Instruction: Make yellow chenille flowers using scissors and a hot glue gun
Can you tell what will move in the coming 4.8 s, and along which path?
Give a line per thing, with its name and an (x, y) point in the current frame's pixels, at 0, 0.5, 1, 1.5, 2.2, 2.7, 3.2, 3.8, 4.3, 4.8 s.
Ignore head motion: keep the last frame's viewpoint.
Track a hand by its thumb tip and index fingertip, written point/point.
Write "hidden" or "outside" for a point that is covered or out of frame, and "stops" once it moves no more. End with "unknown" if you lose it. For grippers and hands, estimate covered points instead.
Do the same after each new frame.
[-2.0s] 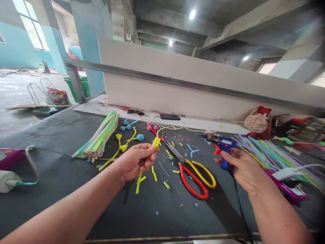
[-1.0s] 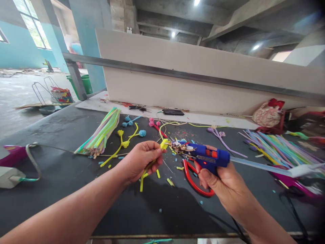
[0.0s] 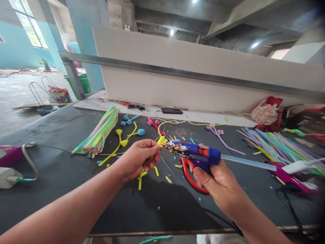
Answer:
yellow chenille flower with stem: (160, 143) (160, 143) (159, 143) (160, 143) (160, 143) (158, 141) (159, 142) (159, 141) (168, 152) (174, 164)
blue hot glue gun: (200, 155) (203, 151) (200, 152) (199, 153) (205, 151) (227, 146) (224, 164) stops
short yellow chenille piece: (178, 166) (178, 166) (178, 166) (178, 166) (178, 166) (178, 166) (178, 166) (181, 163) (184, 160) (179, 167)
left hand: (163, 146)/(158, 153) (162, 147)/(162, 153) (161, 147)/(161, 152) (161, 146)/(161, 151) (160, 148)/(160, 152) (158, 146)/(159, 150) (158, 148)/(159, 152) (159, 147)/(158, 151) (166, 158)/(166, 163) (173, 170)/(166, 176)
right hand: (195, 164)/(192, 156) (196, 161)/(193, 157) (195, 162)/(193, 150) (194, 162)/(192, 151) (197, 161)/(194, 151) (222, 147)/(217, 147) (226, 155)/(231, 165) (167, 155)/(164, 158) (188, 161)/(187, 162) (187, 167)/(185, 174)

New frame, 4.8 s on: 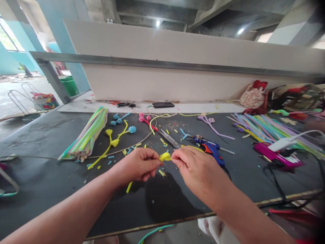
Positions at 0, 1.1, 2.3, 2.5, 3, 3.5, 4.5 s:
left hand: (163, 163)/(157, 170) (163, 163)/(157, 173) (162, 155)/(162, 168) (163, 157)/(163, 170) (163, 160)/(163, 171) (164, 164)/(160, 175) (160, 167)/(163, 174)
right hand: (177, 158)/(175, 165) (172, 163)/(168, 169) (174, 159)/(172, 156) (173, 158)/(170, 159) (171, 159)/(168, 161) (170, 163)/(167, 152) (186, 143)/(181, 141)

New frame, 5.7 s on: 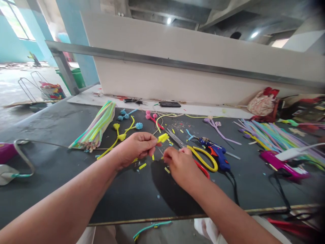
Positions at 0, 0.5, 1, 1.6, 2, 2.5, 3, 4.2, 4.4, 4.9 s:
yellow chenille flower with stem: (162, 139) (167, 149) (168, 153) (168, 154) (169, 155) (169, 156) (170, 154) (170, 149) (169, 148) (171, 154)
left hand: (160, 141)/(159, 149) (163, 152)/(159, 159) (162, 156)/(160, 163) (167, 155)/(158, 163) (167, 154)/(159, 162) (167, 155)/(157, 163) (168, 152)/(161, 162) (171, 151)/(166, 150) (168, 147)/(163, 145) (171, 152)/(167, 144)
right hand: (169, 157)/(165, 160) (176, 152)/(176, 156) (174, 153)/(176, 159) (174, 154)/(174, 161) (177, 153)/(176, 146) (173, 152)/(172, 155) (172, 155)/(170, 152) (182, 144)/(179, 140) (185, 144)/(188, 153) (175, 153)/(183, 140)

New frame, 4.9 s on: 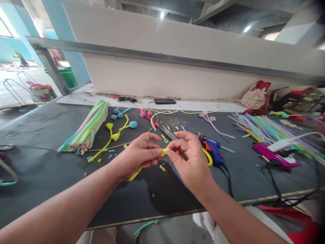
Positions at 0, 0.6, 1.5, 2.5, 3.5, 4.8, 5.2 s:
yellow chenille flower with stem: (164, 152) (163, 151) (164, 147) (162, 143) (135, 118) (152, 132) (160, 141)
short yellow chenille piece: (173, 155) (173, 155) (173, 155) (173, 155) (170, 154) hidden (165, 147)
left hand: (164, 150)/(160, 141) (166, 152)/(161, 147) (164, 150)/(162, 159) (163, 149)/(158, 156) (138, 124)/(137, 128) (152, 138)/(148, 143) (158, 145)/(154, 148)
right hand: (168, 151)/(176, 136) (169, 148)/(181, 130) (176, 144)/(175, 140) (181, 140)/(182, 139) (169, 149)/(170, 154) (164, 147)/(161, 150) (169, 147)/(167, 149)

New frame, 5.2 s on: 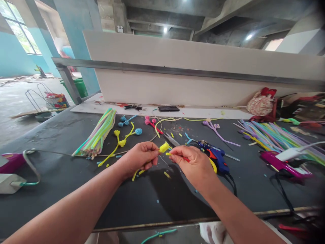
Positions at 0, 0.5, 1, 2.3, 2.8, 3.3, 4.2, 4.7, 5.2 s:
yellow chenille flower with stem: (164, 148) (167, 154) (166, 154) (145, 130) (148, 132) (160, 142) (144, 128) (150, 135) (148, 131)
blue hot glue gun: (217, 157) (217, 157) (217, 157) (215, 156) (222, 148) (190, 140) (184, 144) (188, 144) (174, 143)
left hand: (162, 152)/(158, 155) (165, 157)/(161, 161) (163, 156)/(160, 160) (145, 136)/(141, 139) (147, 138)/(144, 142) (158, 148)/(155, 147) (148, 135)/(146, 136) (152, 139)/(149, 142) (149, 138)/(149, 138)
right hand: (172, 155)/(170, 156) (174, 156)/(174, 163) (173, 158)/(174, 164) (213, 149)/(223, 157) (215, 146)/(218, 150) (195, 147)/(197, 146) (185, 146)/(187, 149) (187, 144)/(189, 146) (174, 149)/(177, 150)

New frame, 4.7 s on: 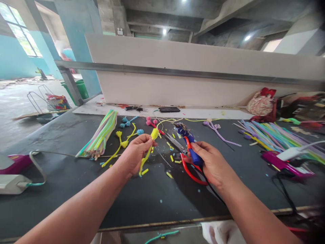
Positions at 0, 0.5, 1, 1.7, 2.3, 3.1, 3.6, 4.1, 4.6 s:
blue hot glue gun: (191, 144) (176, 144) (176, 145) (176, 146) (174, 149) (169, 151) (172, 149) (192, 139) (184, 144)
left hand: (155, 139)/(153, 142) (153, 139)/(152, 139) (154, 140)/(153, 140) (153, 141)/(152, 141) (153, 140)/(150, 141) (163, 145)/(161, 148) (162, 145)/(158, 148) (158, 148)/(158, 148) (164, 144)/(169, 140)
right hand: (190, 144)/(192, 146) (178, 149)/(180, 150) (178, 149)/(181, 150) (177, 150)/(178, 151) (177, 150)/(179, 154) (173, 153)/(176, 156) (175, 151)/(178, 155) (196, 141)/(198, 144) (187, 146)/(188, 148)

